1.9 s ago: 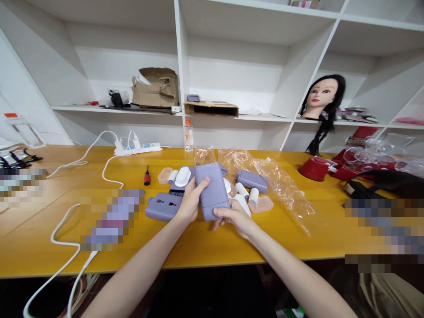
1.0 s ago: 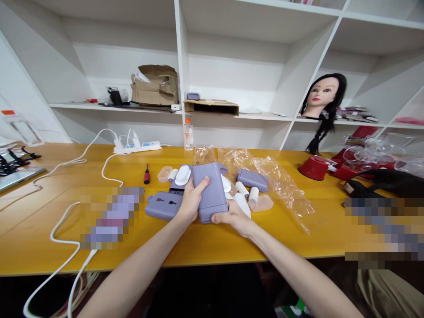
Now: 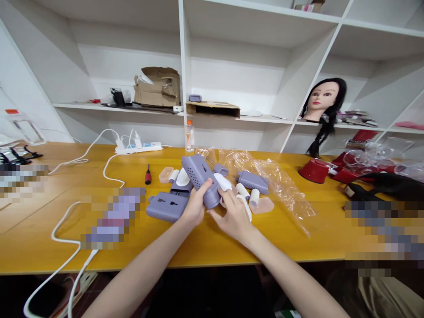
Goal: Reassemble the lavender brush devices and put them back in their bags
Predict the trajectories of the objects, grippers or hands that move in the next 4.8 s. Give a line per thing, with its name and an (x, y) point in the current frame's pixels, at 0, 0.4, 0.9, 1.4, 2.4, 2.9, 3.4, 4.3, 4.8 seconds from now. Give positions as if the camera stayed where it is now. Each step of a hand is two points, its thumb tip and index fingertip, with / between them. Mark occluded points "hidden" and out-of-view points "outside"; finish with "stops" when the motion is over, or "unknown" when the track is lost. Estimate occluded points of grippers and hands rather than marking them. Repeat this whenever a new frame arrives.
lavender plastic case with keyhole slots: (201, 180) (212, 182) (220, 187) (216, 188) (208, 197) (207, 197) (206, 189) (204, 191) (200, 188)
left hand: (212, 179)/(212, 176) (211, 180)/(213, 178) (221, 186)/(219, 181) (217, 189)/(214, 184) (208, 186)/(212, 180) (206, 184)/(209, 180) (203, 184)/(217, 182) (202, 180)/(216, 185) (202, 186)/(201, 180)
right hand: (212, 208)/(215, 192) (220, 203)/(221, 190) (216, 210)/(218, 205) (212, 211)/(214, 206) (210, 223)/(209, 213) (208, 224)/(205, 212) (212, 211)/(218, 209) (212, 202)/(210, 206) (197, 215)/(211, 192)

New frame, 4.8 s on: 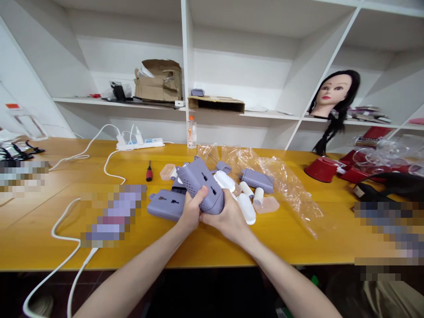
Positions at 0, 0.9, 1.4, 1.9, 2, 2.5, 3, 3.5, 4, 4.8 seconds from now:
lavender plastic case with keyhole slots: (202, 186) (203, 187) (198, 187) (199, 191) (200, 191) (205, 195) (204, 196) (205, 196) (216, 182) (218, 183)
left hand: (205, 185)/(203, 179) (208, 186)/(210, 172) (201, 184)/(204, 170) (194, 186)/(210, 172) (194, 186)/(210, 172) (202, 194)/(215, 176) (201, 192)/(214, 177) (202, 188)/(217, 180) (221, 204)/(212, 179) (220, 210)/(213, 176)
right hand: (199, 215)/(214, 191) (203, 216)/(217, 188) (198, 218)/(210, 187) (225, 213)/(221, 192) (227, 219)/(227, 195) (220, 222)/(212, 202) (219, 222)/(214, 205) (218, 222)/(215, 208) (223, 206)/(225, 192) (226, 207)/(224, 193)

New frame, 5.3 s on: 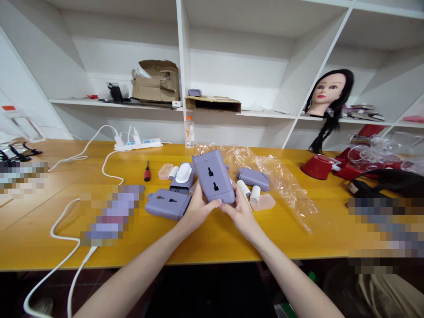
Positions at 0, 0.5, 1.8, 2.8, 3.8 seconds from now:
lavender plastic case with keyhole slots: (213, 178) (203, 180) (217, 177) (228, 188) (228, 188)
left hand: (221, 200)/(211, 174) (207, 184)/(206, 180) (221, 203)/(216, 178) (230, 216)/(228, 201) (227, 217)/(226, 202)
right hand: (221, 203)/(225, 186) (216, 207)/(223, 185) (220, 202)/(222, 189) (230, 176)/(231, 172) (230, 174)/(227, 165)

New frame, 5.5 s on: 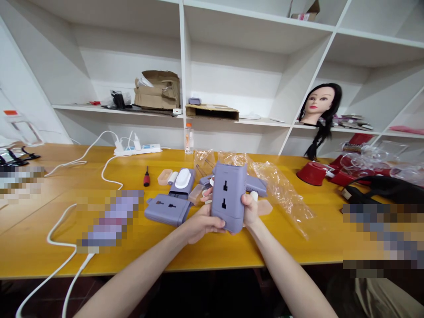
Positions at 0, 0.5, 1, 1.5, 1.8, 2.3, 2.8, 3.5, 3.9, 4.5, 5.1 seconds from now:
lavender plastic case with keyhole slots: (229, 197) (218, 186) (217, 187) (224, 193) (226, 196) (231, 195) (228, 197) (227, 193) (218, 185) stops
left hand: (226, 225)/(230, 207) (222, 209)/(217, 189) (220, 208)/(215, 193) (228, 219)/(226, 204) (227, 221)/(226, 211) (228, 223)/(226, 208) (231, 225)/(229, 213) (228, 219)/(227, 207) (223, 207)/(218, 195) (211, 197)/(215, 188) (218, 203)/(216, 188)
right hand: (239, 193)/(225, 186) (230, 184)/(222, 180) (227, 186)/(225, 179) (225, 188)/(227, 184) (227, 187)/(225, 182) (233, 188)/(232, 176) (230, 183)/(229, 182) (233, 180)/(229, 181) (228, 191)/(230, 183) (219, 208)/(220, 188) (222, 210)/(222, 193)

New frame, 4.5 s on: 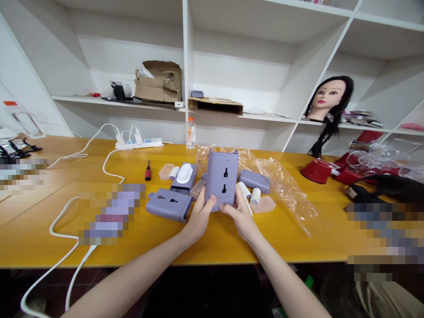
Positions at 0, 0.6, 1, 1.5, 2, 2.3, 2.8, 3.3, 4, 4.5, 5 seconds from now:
lavender plastic case with keyhole slots: (222, 180) (219, 182) (219, 184) (213, 190) (214, 192) (213, 190) (210, 197) (211, 198) (207, 196) (207, 196) (202, 187)
left hand: (214, 193)/(217, 184) (221, 199)/(219, 184) (218, 212)/(219, 188) (216, 191)/(216, 187) (217, 192)/(216, 190) (214, 189)/(215, 189) (208, 185)/(222, 190) (207, 188)/(221, 183) (201, 183)/(217, 179) (199, 186)/(220, 181) (209, 183)/(208, 177)
right hand: (222, 205)/(223, 184) (225, 207)/(225, 189) (225, 209)/(224, 193) (221, 215)/(220, 198) (213, 218)/(212, 209) (214, 214)/(216, 212) (214, 223)/(217, 217) (217, 225)/(219, 217) (210, 224)/(220, 221) (219, 216)/(222, 217) (209, 213)/(210, 188)

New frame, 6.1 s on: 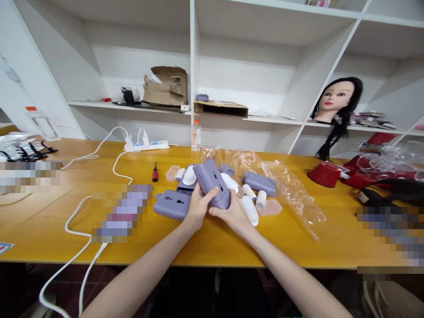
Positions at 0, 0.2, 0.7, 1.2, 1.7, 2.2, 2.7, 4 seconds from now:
lavender plastic case with keyhole slots: (211, 185) (210, 186) (216, 190) (215, 191) (214, 191) (213, 191) (210, 194) (212, 195)
left hand: (215, 186)/(210, 176) (208, 185)/(206, 176) (215, 186)/(214, 182) (211, 184)/(212, 182) (212, 184)/(213, 184) (212, 182)/(212, 181) (209, 179)/(210, 182) (213, 193)/(209, 186)
right hand: (210, 209)/(221, 192) (215, 208)/(219, 196) (213, 215)/(217, 211) (212, 215)/(212, 205) (213, 216)/(211, 203) (212, 216)/(213, 208) (209, 221)/(210, 210) (210, 226)/(209, 208)

